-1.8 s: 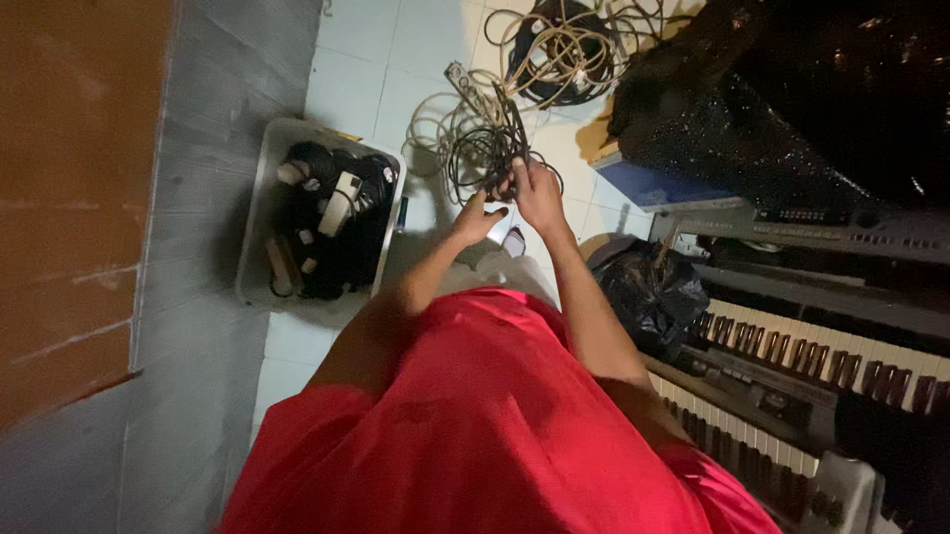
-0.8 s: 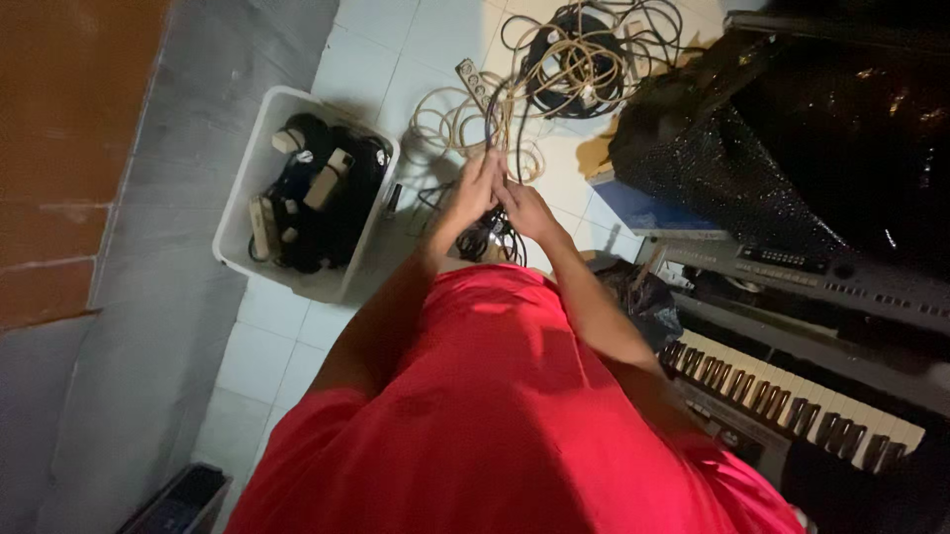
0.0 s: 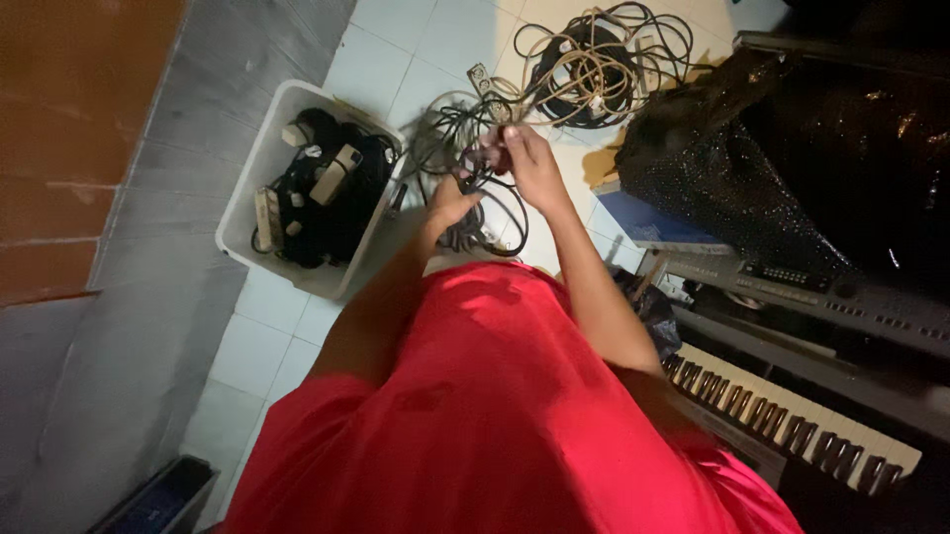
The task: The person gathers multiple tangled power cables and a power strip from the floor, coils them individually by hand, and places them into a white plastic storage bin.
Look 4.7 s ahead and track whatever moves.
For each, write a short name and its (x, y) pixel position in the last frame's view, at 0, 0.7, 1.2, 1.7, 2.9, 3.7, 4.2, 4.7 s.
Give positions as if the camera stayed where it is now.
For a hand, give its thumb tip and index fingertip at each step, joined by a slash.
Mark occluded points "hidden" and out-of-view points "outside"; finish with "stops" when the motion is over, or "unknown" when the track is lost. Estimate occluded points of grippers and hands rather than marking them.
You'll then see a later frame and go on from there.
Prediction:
black extension cord with white power strip: (475, 181) (506, 165) (525, 181) (504, 191) (525, 179) (519, 170) (507, 169) (515, 171)
left hand: (481, 192)/(468, 175) (489, 142)/(493, 142) (494, 162)/(492, 157) (451, 148)/(452, 159) (499, 170)/(496, 139) (502, 174)/(495, 146) (472, 152)/(464, 140) (470, 161)/(472, 155)
right hand: (507, 132)/(497, 143) (503, 196)/(520, 184) (537, 181)/(551, 182) (525, 206)/(533, 201) (565, 161)/(563, 173) (537, 180)/(550, 166) (532, 191)/(537, 177) (552, 189)/(554, 183)

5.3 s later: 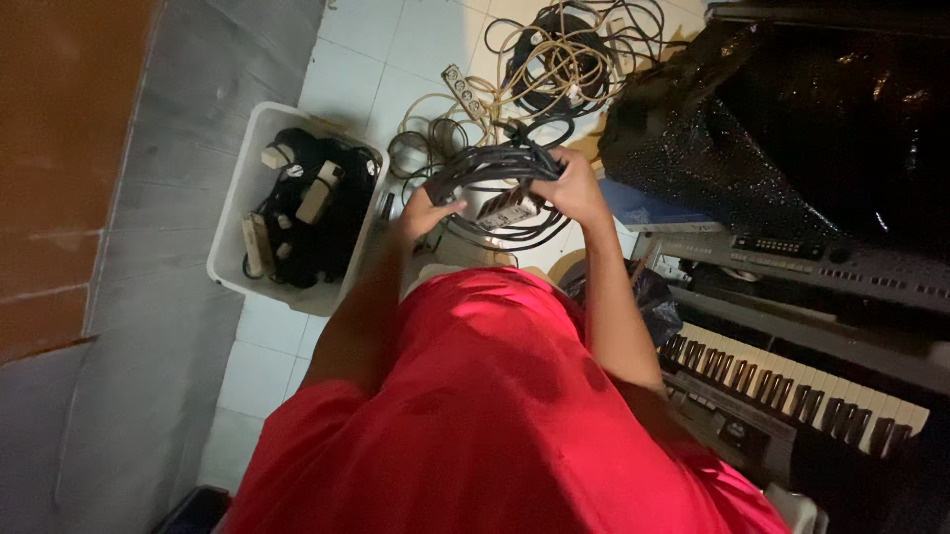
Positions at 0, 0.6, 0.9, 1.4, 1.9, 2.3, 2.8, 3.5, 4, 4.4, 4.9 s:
black extension cord with white power strip: (497, 181) (486, 186) (478, 191) (483, 188) (488, 160) (479, 154) (480, 151) (511, 160) (488, 156) (483, 179) (482, 193)
left hand: (465, 206)/(458, 180) (446, 213)/(434, 196) (439, 215)/(419, 217) (430, 222)/(422, 229) (427, 174)/(429, 191) (435, 168)/(438, 174) (485, 163)/(495, 172) (448, 181)/(430, 185) (410, 180)/(459, 202) (433, 182)/(459, 188) (431, 156)/(449, 163)
right hand: (529, 184)/(532, 172) (520, 195)/(521, 182) (516, 190)/(518, 182) (522, 185)/(526, 176) (536, 168)/(546, 158) (519, 182)/(532, 171) (485, 200)/(499, 166) (509, 196)/(517, 178) (511, 200)/(504, 181) (532, 219)/(516, 202) (548, 236)/(533, 226)

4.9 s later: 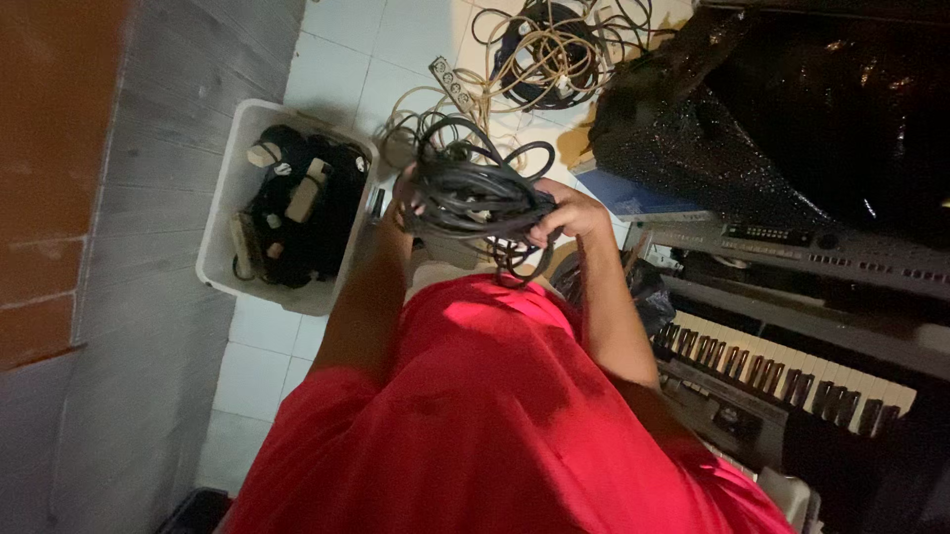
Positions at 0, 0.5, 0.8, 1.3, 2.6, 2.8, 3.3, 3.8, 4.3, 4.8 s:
black extension cord with white power strip: (475, 190) (461, 226) (465, 225) (474, 203) (470, 153) (462, 152) (464, 162) (477, 160) (471, 161) (476, 171)
left hand: (424, 154)/(442, 159) (448, 141)/(458, 153) (447, 145)/(459, 152) (450, 135)/(460, 143) (479, 195)/(481, 198) (477, 197)/(479, 196) (460, 188)/(459, 199) (440, 168)/(463, 177) (412, 165)/(455, 168) (429, 159)/(454, 158)
right hand: (542, 233)/(528, 223) (508, 256)/(508, 251) (501, 260)/(504, 251) (484, 240)/(491, 231) (483, 192)/(479, 167) (476, 197)/(478, 176) (495, 194)/(488, 178) (524, 184)/(492, 180) (522, 183)/(496, 189) (541, 175)/(511, 184)

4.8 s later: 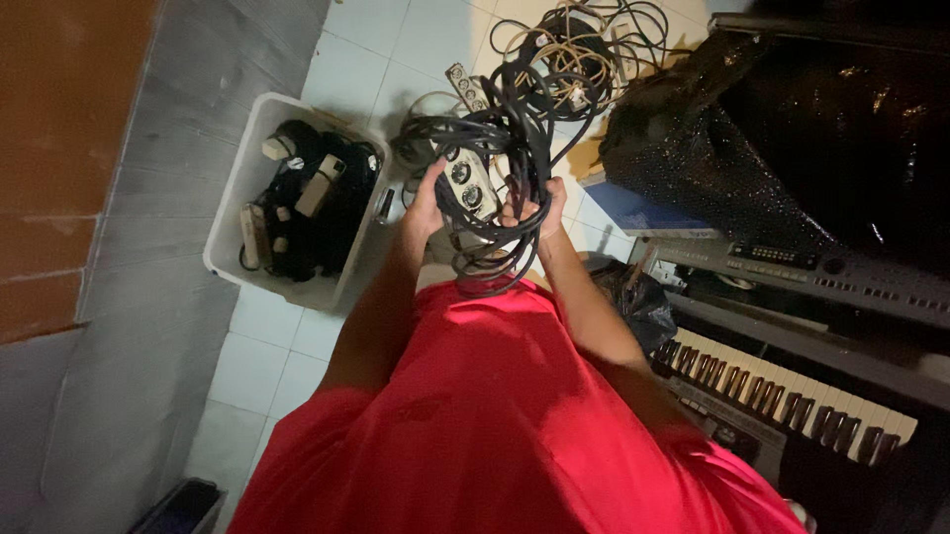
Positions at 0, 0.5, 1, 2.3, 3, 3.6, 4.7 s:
black extension cord with white power strip: (487, 175) (485, 175) (466, 168) (468, 165) (365, 220) (232, 201) (282, 195)
left hand: (440, 160)/(465, 162) (440, 170)/(469, 168) (423, 167)/(442, 164) (424, 172)/(455, 162) (329, 246)/(340, 220) (216, 228)/(230, 206) (278, 220)/(283, 233)
right hand: (551, 183)/(521, 190) (547, 180)/(520, 192) (530, 163)/(496, 182) (498, 154)/(481, 162) (383, 190)/(380, 206) (247, 165)/(254, 182) (292, 184)/(296, 173)

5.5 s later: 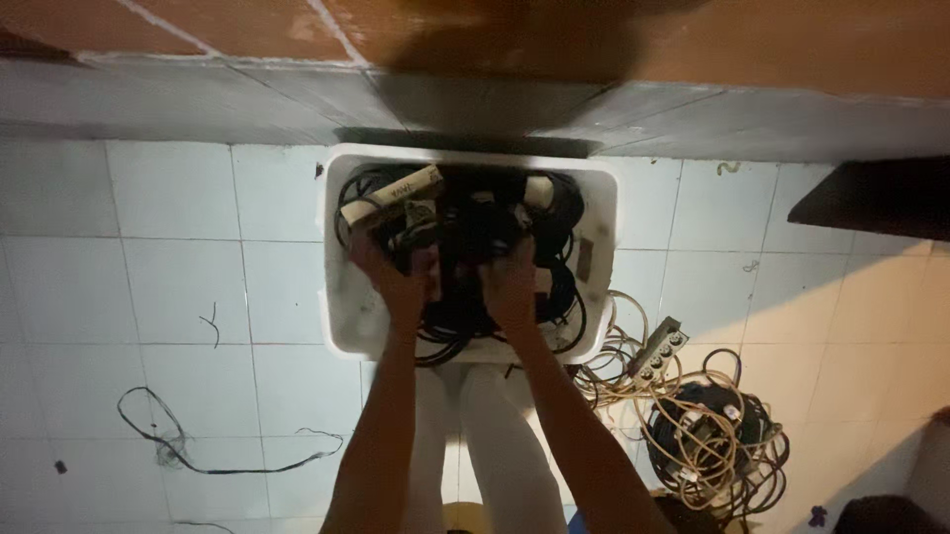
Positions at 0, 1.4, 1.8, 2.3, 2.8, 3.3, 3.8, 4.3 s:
black extension cord with white power strip: (460, 279) (452, 277) (421, 320) stops
short thin black power cable: (572, 380) (572, 380) (572, 380) (572, 380) (572, 380) (557, 450) (565, 495) outside
left hand: (417, 257)/(364, 239) (438, 285)/(412, 256) (481, 321)/(483, 316) (523, 456)/(520, 448) (540, 472)/(539, 463) (518, 448)/(515, 438) (517, 491)/(517, 483) outside
right hand: (484, 260)/(508, 240) (483, 288)/(516, 263) (494, 326)/(527, 301) (506, 461)/(533, 451) (517, 494)/(543, 488) (507, 459)/(528, 455) (507, 499)/(502, 507) outside

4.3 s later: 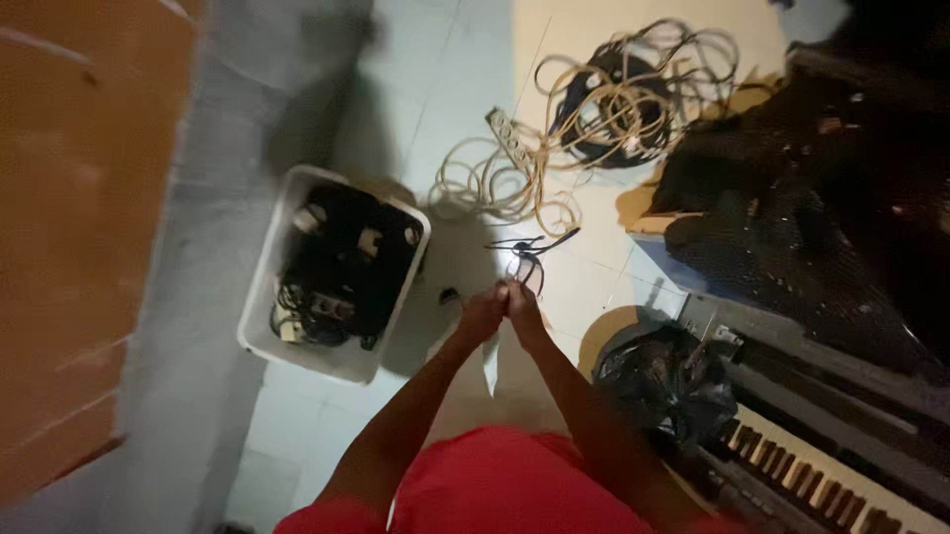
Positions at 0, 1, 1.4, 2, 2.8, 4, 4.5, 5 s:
short thin black power cable: (522, 255) (499, 378) (485, 355) (536, 351) (544, 405) (529, 383) (546, 347) (576, 337)
left hand: (506, 296)/(506, 303) (511, 270)/(517, 271) (504, 286)/(506, 276) (538, 343)/(533, 331) (514, 380)/(552, 381) (512, 315)/(522, 302) (522, 280)/(524, 267) (536, 359)/(577, 342)
right hand: (511, 277)/(503, 282) (485, 404)/(482, 393) (469, 404)/(451, 392) (533, 294)/(525, 273) (558, 315)/(553, 350) (503, 392)/(519, 396) (519, 374)/(508, 338) (542, 282)/(541, 278)

